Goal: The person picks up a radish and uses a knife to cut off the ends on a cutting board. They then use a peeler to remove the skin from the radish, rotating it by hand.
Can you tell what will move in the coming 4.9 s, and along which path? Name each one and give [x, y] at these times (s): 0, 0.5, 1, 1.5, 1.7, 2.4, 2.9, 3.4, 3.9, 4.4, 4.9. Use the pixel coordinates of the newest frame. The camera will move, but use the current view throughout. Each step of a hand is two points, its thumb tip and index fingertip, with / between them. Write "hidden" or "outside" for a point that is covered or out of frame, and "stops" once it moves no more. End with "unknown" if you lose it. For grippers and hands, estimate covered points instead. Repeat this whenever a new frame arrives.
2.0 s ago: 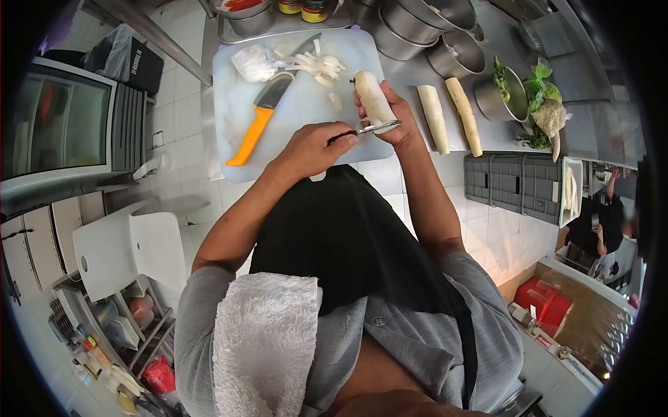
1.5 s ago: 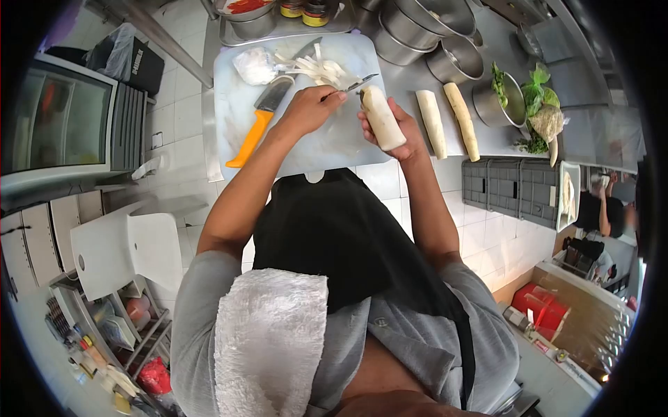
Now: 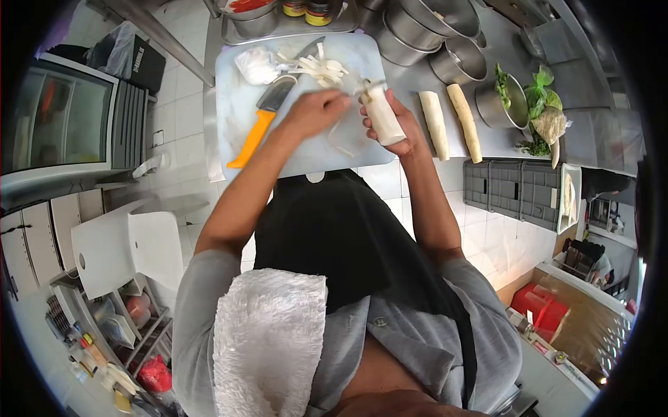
black-handled vegetable peeler: [353, 95] [367, 134] [356, 86] [338, 86] [348, 88] [340, 80] [331, 97] [337, 105] [330, 102] [315, 81] [306, 121]
short white radish piece: [382, 115] [380, 106] [386, 114] [380, 119] [382, 114] [384, 120] [412, 88] stops
left hand: [347, 105]/[341, 105] [362, 141]/[355, 135] [348, 94]/[342, 96] [340, 92]/[332, 96] [344, 99]/[337, 102] [339, 87]/[333, 87] [325, 105]/[324, 113] [333, 105]/[338, 118] [326, 116]/[319, 110] [320, 108]/[315, 100] [309, 134]/[308, 134]
right hand: [392, 93]/[363, 100] [394, 89]/[370, 91] [397, 94]/[371, 99] [390, 98]/[365, 101] [395, 94]/[369, 98] [401, 95]/[372, 101] [436, 107]/[439, 104] [371, 99]/[380, 81] [349, 97]/[347, 95] [388, 96]/[398, 88] [431, 124]/[441, 120]

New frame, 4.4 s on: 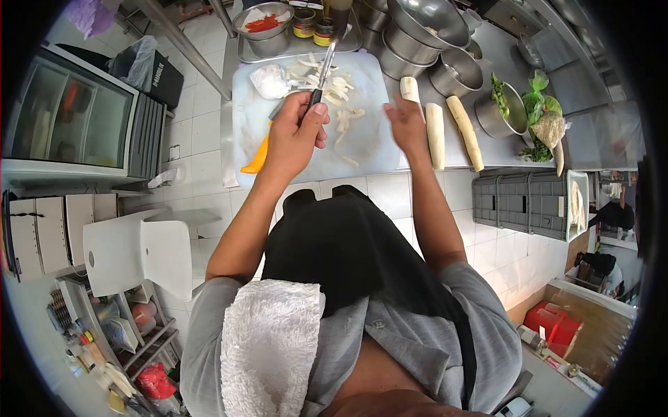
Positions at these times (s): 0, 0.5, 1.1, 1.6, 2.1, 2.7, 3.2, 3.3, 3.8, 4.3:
black-handled vegetable peeler: [318, 89] [313, 130] [382, 162] [361, 100] [368, 136] [351, 91] [363, 139] [364, 142] [346, 82] [365, 138]
medium tapered radish piece: [435, 136] [438, 135] [392, 120] [395, 137] [387, 115] [384, 128] [380, 108] [376, 106] [388, 126] [380, 107]
left hand: [322, 112]/[319, 106] [316, 142]/[315, 142] [375, 172]/[374, 156] [356, 111]/[352, 106] [362, 145]/[359, 135] [345, 101]/[342, 99] [358, 147]/[355, 138] [358, 150]/[356, 142] [343, 91]/[340, 89] [361, 146]/[357, 139]
right hand: [388, 107]/[397, 100] [431, 134]/[442, 131] [411, 103]/[383, 106] [409, 116]/[383, 121] [399, 97]/[375, 99] [396, 108]/[371, 115] [389, 89]/[366, 96] [387, 89]/[363, 96] [397, 101]/[372, 109] [389, 88]/[367, 95]

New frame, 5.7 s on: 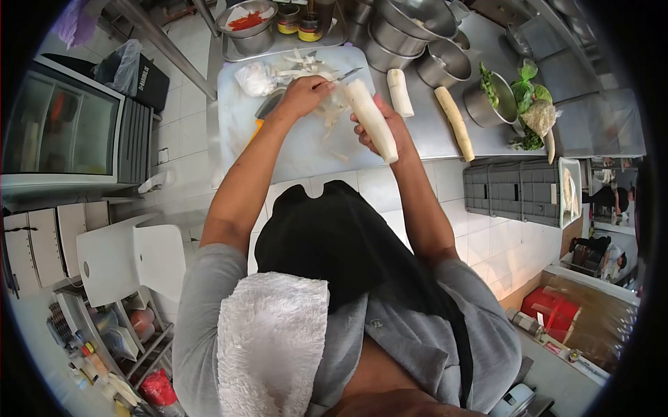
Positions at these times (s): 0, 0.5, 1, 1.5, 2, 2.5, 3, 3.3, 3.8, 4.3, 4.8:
black-handled vegetable peeler: [334, 81] [354, 138] [337, 83] [355, 138] [333, 84] [355, 136] [337, 89] [348, 139] [334, 83] [353, 137] [337, 80]
medium tapered radish piece: [373, 121] [373, 105] [375, 121] [371, 101] [373, 115] [363, 96] [370, 109] [364, 101] [367, 118] [365, 97] [373, 110]
left hand: [333, 88]/[328, 87] [350, 146]/[346, 141] [334, 89]/[330, 92] [351, 146]/[346, 140] [332, 91]/[326, 95] [349, 144]/[346, 136] [333, 97]/[331, 99] [343, 147]/[340, 138] [332, 89]/[328, 93] [349, 147]/[344, 139] [333, 89]/[330, 91]
right hand: [381, 92]/[354, 103] [379, 84]/[354, 89] [384, 93]/[356, 102] [379, 83]/[354, 89] [384, 95]/[359, 102] [377, 79]/[352, 87] [382, 90]/[357, 101] [373, 81]/[350, 95] [378, 93]/[353, 104] [376, 78]/[352, 87] [385, 88]/[356, 100]

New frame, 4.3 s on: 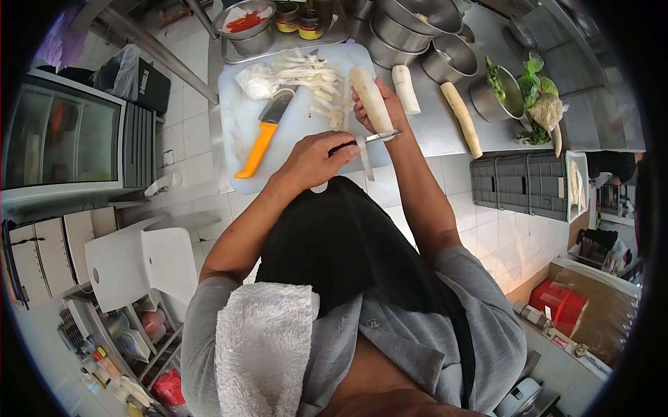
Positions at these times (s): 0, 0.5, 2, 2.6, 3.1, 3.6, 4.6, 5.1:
black-handled vegetable peeler: [360, 141] [341, 80] [359, 137] [352, 114] [332, 118] [358, 118] [399, 137] [340, 83]
medium tapered radish piece: [372, 102] [381, 117] [363, 98] [374, 102] [432, 94] stops
long yellowish radish piece: [463, 119] [463, 119] [463, 119] [463, 119] [465, 118] [447, 116] [412, 98] [387, 116]
left hand: [356, 151]/[351, 142] [337, 90]/[335, 92] [352, 142]/[349, 133] [346, 120]/[342, 115] [329, 123]/[326, 124] [356, 126]/[355, 127] [389, 140]/[388, 129] [335, 89]/[332, 94]
right hand: [381, 77]/[356, 87] [391, 86]/[361, 100] [376, 74]/[351, 86] [382, 80]/[355, 86] [447, 105]/[460, 101] [457, 114]/[440, 113] [422, 89]/[402, 93] [400, 104]/[377, 110]

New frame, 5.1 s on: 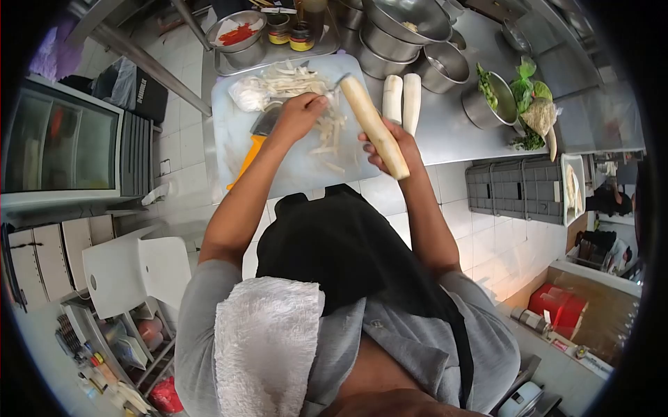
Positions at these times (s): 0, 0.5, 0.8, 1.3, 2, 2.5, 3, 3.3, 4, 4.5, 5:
black-handled vegetable peeler: [329, 95] [352, 151] [351, 142] [332, 89] [333, 113] [342, 136] [328, 104] [326, 99] [331, 98] [341, 136] [337, 110]
long yellowish radish piece: [375, 127] [357, 108] [362, 111] [380, 138] [358, 121] [363, 114] [353, 125] [371, 125] [358, 123] [367, 109] [361, 116]
left hand: [324, 101]/[321, 106] [346, 159]/[342, 152] [347, 148]/[343, 142] [333, 97]/[327, 101] [328, 119]/[324, 119] [334, 145]/[333, 140] [325, 113]/[321, 113] [325, 109]/[323, 113] [327, 103]/[324, 104] [336, 143]/[334, 138] [333, 114]/[329, 115]
right hand: [387, 115]/[365, 121] [366, 94]/[346, 103] [372, 97]/[351, 104] [390, 123]/[368, 127] [367, 104]/[346, 116] [371, 98]/[350, 106] [363, 106]/[344, 118] [381, 105]/[356, 114] [369, 103]/[349, 118] [377, 91]/[355, 99] [373, 96]/[352, 106]

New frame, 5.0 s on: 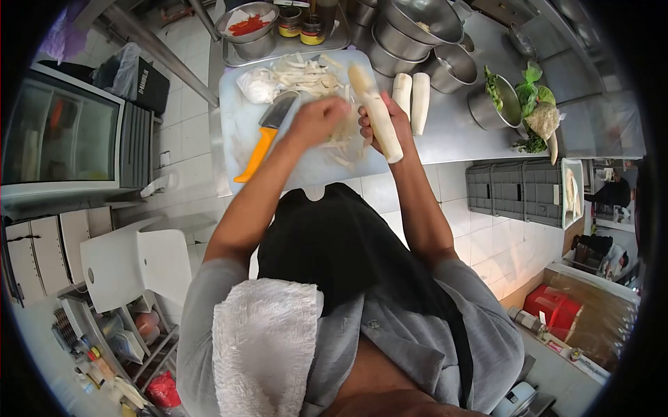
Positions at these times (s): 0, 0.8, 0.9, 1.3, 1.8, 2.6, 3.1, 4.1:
black-handled vegetable peeler: [350, 105] [354, 141] [354, 135] [348, 81] [358, 145] [343, 100] [362, 146] [341, 105]
long yellowish radish piece: [376, 113] [363, 101] [364, 101] [379, 117] [367, 100] [387, 114] [371, 102] [367, 115]
left hand: [346, 109]/[340, 110] [349, 149]/[345, 140] [350, 138]/[346, 132] [345, 87]/[340, 91] [355, 154]/[350, 144] [340, 106]/[336, 107] [358, 154]/[354, 147] [340, 114]/[335, 110]
right hand: [386, 93]/[365, 102] [371, 79]/[350, 94] [374, 80]/[354, 94] [390, 98]/[367, 107] [374, 83]/[353, 92] [396, 93]/[375, 99] [379, 81]/[357, 90] [372, 92]/[355, 103]

